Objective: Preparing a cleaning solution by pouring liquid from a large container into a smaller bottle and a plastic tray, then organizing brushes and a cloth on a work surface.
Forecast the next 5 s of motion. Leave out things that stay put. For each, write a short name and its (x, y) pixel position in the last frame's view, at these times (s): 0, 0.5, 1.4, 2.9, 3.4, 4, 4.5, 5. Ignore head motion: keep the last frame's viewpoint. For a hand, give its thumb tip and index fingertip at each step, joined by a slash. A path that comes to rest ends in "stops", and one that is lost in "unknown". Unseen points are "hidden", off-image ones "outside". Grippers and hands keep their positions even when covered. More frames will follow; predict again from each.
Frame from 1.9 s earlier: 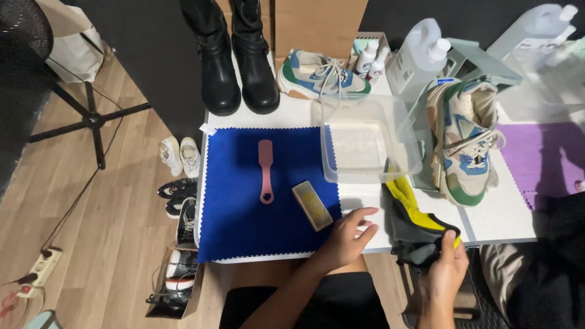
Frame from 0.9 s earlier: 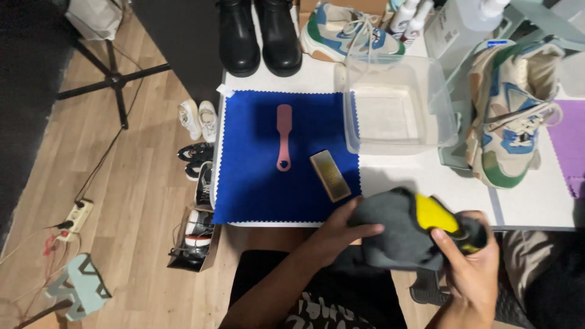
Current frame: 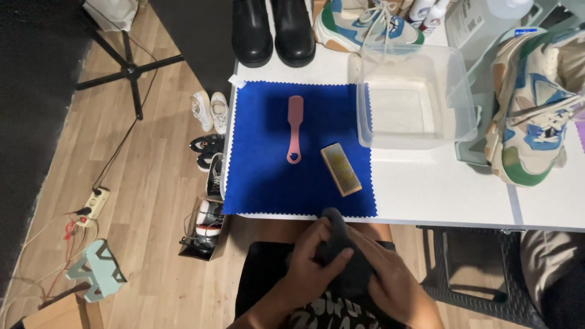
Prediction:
grey and yellow cloth: (343, 256) (460, 203) (440, 196) (440, 196) (440, 196) (450, 198) (464, 222) (455, 194)
pink handled brush: (295, 128) (295, 128) (295, 128) (238, 110) (258, 109) stops
wooden block brush: (341, 169) (341, 169) (341, 169) (309, 92) (303, 89) stops
left hand: (349, 247)/(329, 253) (285, 203)/(268, 181) (267, 198)/(242, 173) (231, 136)/(232, 121) (268, 142)/(253, 121) (367, 196)/(362, 175) (431, 250)/(407, 243) (386, 193)/(371, 161)
right hand: (365, 267)/(343, 227) (475, 225)/(475, 189) (366, 222)/(361, 215) (329, 109)/(327, 84) (305, 156)/(307, 127) (442, 185)/(447, 180) (502, 219)/(497, 222) (438, 185)/(445, 160)

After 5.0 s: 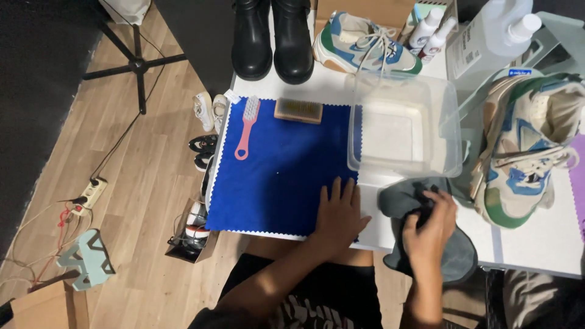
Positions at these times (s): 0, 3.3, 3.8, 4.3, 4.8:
grey and yellow cloth: (431, 230) (415, 231) stops
large translucent jug: (484, 46) (298, 147) stops
white screw cap: (527, 25) hidden hidden hidden (324, 132)
right hand: (419, 218)/(427, 194) (291, 131)/(297, 113) (290, 132)/(297, 112) (306, 135)/(328, 119) (310, 133)/(328, 128)

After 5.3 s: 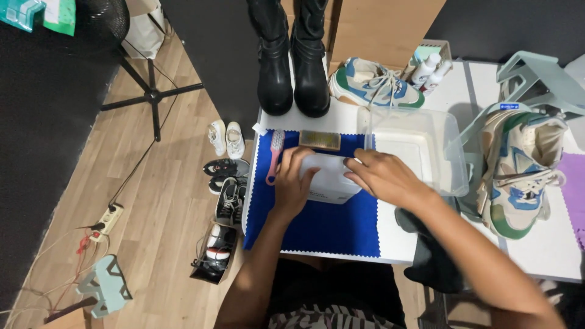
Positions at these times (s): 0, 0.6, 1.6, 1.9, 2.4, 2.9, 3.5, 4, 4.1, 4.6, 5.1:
white screw cap: (352, 165) (353, 171) (399, 165) (354, 209) stops
small translucent inner plug: hidden hidden (353, 170) (353, 170) (353, 170) (350, 171) (365, 161) (341, 223) (341, 223) (350, 241) (343, 227)
left hand: (319, 167)/(313, 153) (318, 166)/(312, 152) (316, 166)/(310, 154) (316, 167)/(310, 154) (318, 166)/(313, 153) (317, 166)/(312, 151) (319, 166)/(314, 152) (319, 165)/(314, 151) (320, 165)/(314, 151) (318, 166)/(313, 152) (322, 180)/(309, 151)
right hand: (348, 173)/(352, 167) (354, 183)/(348, 168) (388, 170)/(397, 153) (349, 213)/(359, 209) (365, 176)/(365, 176) (357, 174)/(363, 179) (372, 166)/(370, 168) (345, 231)/(344, 231) (346, 232)/(343, 230) (351, 239)/(350, 240) (354, 221)/(365, 203)

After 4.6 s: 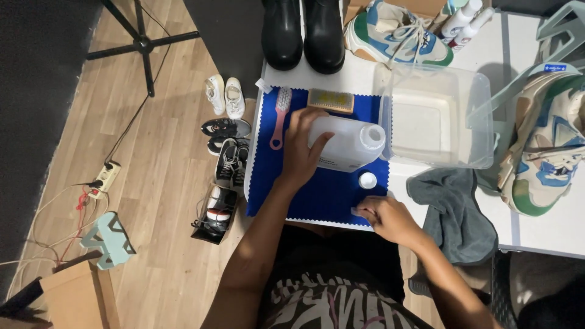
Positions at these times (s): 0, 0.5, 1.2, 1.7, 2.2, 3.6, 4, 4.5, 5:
large translucent jug: (346, 143) (339, 143) (341, 141) (341, 141) (341, 141) (336, 145) (340, 145) (359, 141) (367, 132)
white screw cap: (367, 180) (367, 180) (369, 183) (368, 182) (368, 179) (425, 156) (425, 152) (428, 139) (467, 132)
small translucent inner plug: (356, 211) (350, 196) stops
left hand: (330, 130)/(325, 113) (332, 146)/(319, 113) outside unknown
right hand: (358, 209)/(357, 209) (362, 191)/(376, 172) (365, 191)/(371, 174) (366, 192)/(370, 174) (362, 190)/(370, 175) (413, 165)/(434, 150) (415, 162)/(433, 146) (420, 149)/(438, 130) (449, 143)/(472, 128)

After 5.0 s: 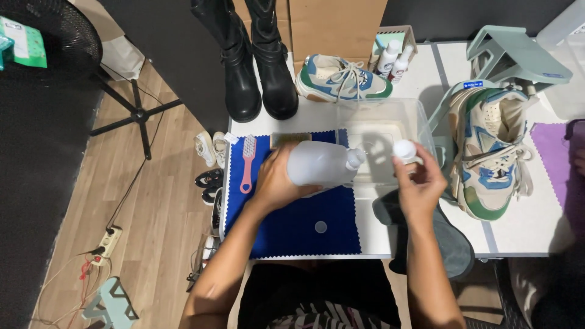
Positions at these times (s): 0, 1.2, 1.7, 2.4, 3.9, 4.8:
large translucent jug: (322, 164) (326, 158) (327, 157) (324, 157) (298, 177) (297, 178)
white screw cap: (404, 150) (371, 158) (371, 159) (371, 159) (383, 140) (385, 143)
left hand: (322, 190)/(303, 145) (328, 182)/(310, 135) (327, 180)/(310, 134) (323, 181)/(309, 135) (301, 200)/(273, 168) (299, 202)/(272, 167)
right hand: (391, 162)/(407, 146) (365, 169)/(374, 152) (367, 170)/(377, 152) (366, 169)/(375, 152) (389, 152)/(393, 132) (405, 116)/(386, 108)

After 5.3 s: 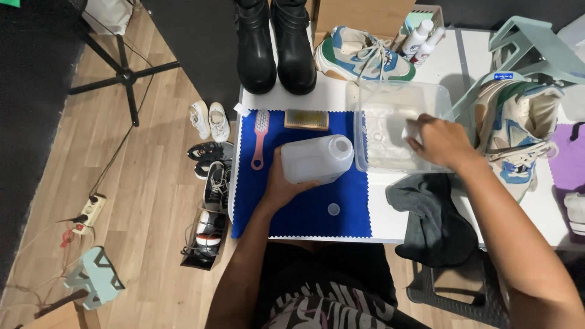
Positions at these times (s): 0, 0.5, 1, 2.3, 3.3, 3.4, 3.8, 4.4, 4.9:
white screw cap: (410, 133) (413, 125) (406, 141) (346, 190) stops
small translucent inner plug: (334, 209) (334, 209) (334, 209) (336, 215) (338, 148) (338, 146) stops
left hand: (317, 185)/(290, 147) (315, 185)/(288, 148) (310, 190)/(277, 156) (340, 219)/(335, 207) (332, 171)/(335, 143) (332, 171)/(336, 143) (328, 163)/(332, 146) (333, 167)/(333, 143) (331, 164)/(335, 140)
right hand: (412, 138)/(415, 123) (414, 130)/(412, 116) (406, 145)/(409, 132) (344, 216)/(337, 205) (336, 151)/(338, 141) (336, 151)/(339, 136) (338, 154)/(338, 137) (340, 156)/(337, 138) (343, 139)/(344, 136)

